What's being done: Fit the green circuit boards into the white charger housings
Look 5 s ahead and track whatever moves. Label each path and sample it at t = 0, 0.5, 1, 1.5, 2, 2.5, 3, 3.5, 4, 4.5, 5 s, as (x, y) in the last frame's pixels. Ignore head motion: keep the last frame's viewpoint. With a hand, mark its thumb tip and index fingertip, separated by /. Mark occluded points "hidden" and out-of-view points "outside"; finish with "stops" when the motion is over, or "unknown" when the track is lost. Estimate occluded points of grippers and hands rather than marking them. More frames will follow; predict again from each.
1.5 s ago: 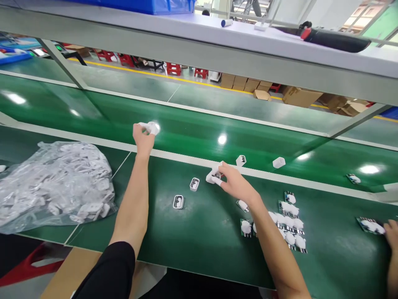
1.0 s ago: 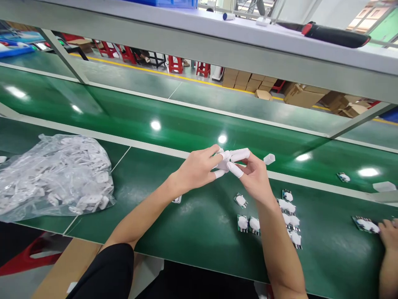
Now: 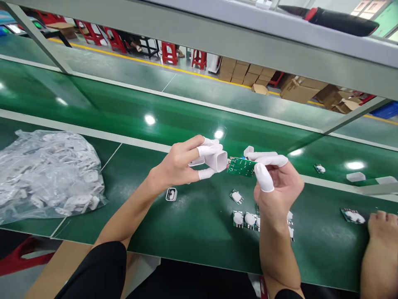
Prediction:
white charger housing: hidden hidden hidden hidden (203, 165) (202, 166) (165, 181) (142, 190) (140, 191) (143, 188) (164, 177)
white charger housing: (217, 160) (217, 161) (218, 160) (219, 163) (221, 169) (218, 167) (172, 190) (156, 183) (154, 181) (158, 180) (175, 175)
green circuit board: (241, 167) (233, 168) (232, 167) (231, 167) (225, 170) (224, 167) (177, 188) (200, 189) (197, 194) stops
white charger housing: (249, 151) (249, 151) (249, 151) (249, 151) (249, 151) (249, 151) (249, 151) (249, 151) (249, 151) (177, 140) (216, 177)
left hand: (214, 163)/(223, 150) (213, 162)/(226, 152) (213, 161)/(225, 151) (216, 165)/(227, 154) (224, 175)/(233, 156) (220, 175)/(225, 158) (169, 197)/(168, 190) (157, 190)/(153, 182) (154, 190)/(147, 182) (160, 187)/(155, 180) (174, 184)/(170, 169)
right hand: (254, 162)/(256, 165) (247, 169)/(246, 169) (243, 171)/(245, 170) (239, 171)/(240, 170) (243, 175)/(245, 167) (223, 176)/(227, 168) (188, 197)/(188, 202) (208, 193)/(204, 196) (183, 158)/(185, 154) (184, 145)/(183, 138) (215, 179)/(212, 167)

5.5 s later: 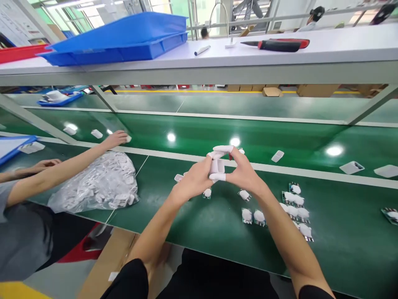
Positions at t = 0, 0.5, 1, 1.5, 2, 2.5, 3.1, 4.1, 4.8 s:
white charger housing: (218, 166) (204, 150) (196, 135) (213, 144) (225, 164) (223, 164) (226, 166) (204, 144) (184, 142)
green circuit board: (241, 151) (233, 151) (222, 151) (232, 146) (240, 166) (235, 167) (233, 165) hidden hidden
left hand: (218, 177)/(220, 161) (212, 148)/(204, 141) (197, 140)/(191, 131) (208, 152)/(207, 143) (227, 171)/(234, 154) (224, 170)/(235, 151) (230, 176)/(236, 156) (200, 131)/(200, 139) unknown
right hand: (214, 171)/(216, 149) (227, 153)/(235, 151) (221, 156)/(223, 150) (231, 141)/(228, 142) (233, 176)/(244, 154) (229, 180)/(237, 156) (227, 174)/(232, 148) (236, 165)/(239, 151) (234, 164)/(234, 154)

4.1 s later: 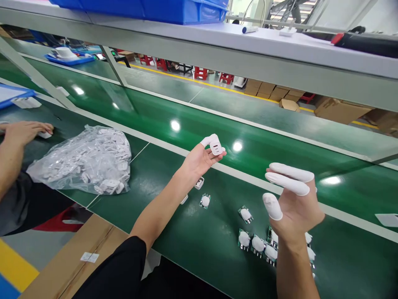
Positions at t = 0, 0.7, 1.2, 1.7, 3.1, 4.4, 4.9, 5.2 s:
white charger housing: (215, 147) (191, 138) (180, 134) hidden (169, 135) (169, 135) hidden hidden
white charger housing: (275, 174) (275, 174) (275, 174) (189, 141) (227, 187) (221, 198) (227, 202) (226, 204)
white charger housing: (377, 214) (377, 214) (377, 214) (377, 214) (242, 186) hidden hidden hidden
green circuit board: (246, 214) (246, 214) (246, 214) (246, 214) (246, 214) (300, 235) (286, 227) (275, 222)
right hand: (257, 190)/(269, 176) (255, 188)/(260, 177) (256, 187)/(260, 178) (260, 162)/(258, 159) (243, 195)/(244, 184) (287, 240)/(309, 228) (266, 232)/(304, 227) (260, 230)/(295, 226)

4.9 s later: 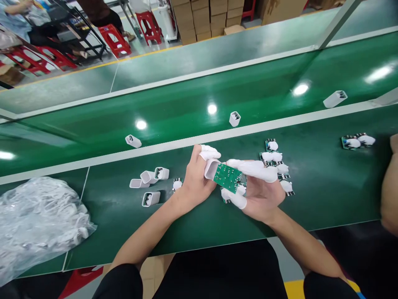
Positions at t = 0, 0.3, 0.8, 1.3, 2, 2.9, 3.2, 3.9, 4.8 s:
white charger housing: (211, 169) (212, 170) (211, 170) (213, 169) (214, 168) (216, 163) (217, 166) (188, 146) (183, 126)
green circuit board: (229, 178) (220, 178) (219, 177) (219, 174) (212, 162) hidden hidden hidden hidden
right hand: (224, 189)/(244, 168) (221, 188)/(235, 172) (219, 188)/(233, 171) (219, 185)/(230, 166) (216, 184)/(215, 160) (214, 172)/(220, 156) (213, 173)/(224, 161) (245, 155)/(237, 142) (256, 141)/(251, 139)

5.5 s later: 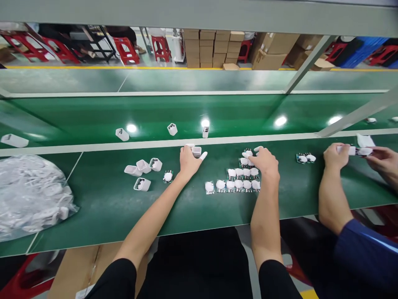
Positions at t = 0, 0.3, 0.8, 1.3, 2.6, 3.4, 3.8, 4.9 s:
white charger housing: (196, 151) (200, 156) (204, 155) (203, 157) (194, 155) (195, 154) stops
green circuit board: (251, 161) (236, 151) (220, 150) (214, 156) (204, 161) (204, 163) (205, 164) (205, 158)
left hand: (204, 153)/(195, 149) (205, 159)/(200, 152) (208, 162)/(207, 147) (211, 164)/(212, 151) (204, 163)/(203, 153) (204, 163)/(203, 152) (206, 162)/(205, 154) (210, 167)/(202, 153)
right hand: (247, 154)/(254, 152) (233, 152)/(236, 149) (217, 149)/(218, 144) (208, 155)/(211, 147) (202, 173)/(208, 154) (202, 172)/(206, 154) (201, 169)/(206, 149) (199, 166)/(205, 152)

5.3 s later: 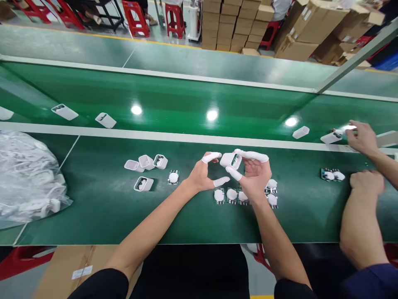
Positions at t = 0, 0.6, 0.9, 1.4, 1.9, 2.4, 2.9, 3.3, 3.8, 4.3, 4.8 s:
white charger housing: (231, 160) (230, 169) (233, 169) (261, 158) (239, 138) (179, 130) stops
green circuit board: (236, 161) (228, 170) hidden hidden hidden hidden hidden hidden hidden hidden hidden
white charger housing: (301, 132) (301, 132) (301, 132) (301, 132) (301, 132) (241, 150) (210, 159) stops
left hand: (228, 178)/(220, 154) (224, 177)/(222, 160) (223, 177)/(221, 160) (221, 172)/(219, 158) (216, 164)/(217, 156) (218, 162)/(216, 155) (226, 166)/(222, 149) stops
right hand: (226, 170)/(244, 155) (222, 180)/(239, 163) (230, 174)/(239, 161) (257, 148)/(250, 147) (233, 136)/(236, 133) (243, 123)/(246, 114) (219, 152)/(225, 154) (249, 160)/(253, 155) (253, 156)/(256, 153) (253, 169)/(248, 161) (250, 166)/(254, 163)

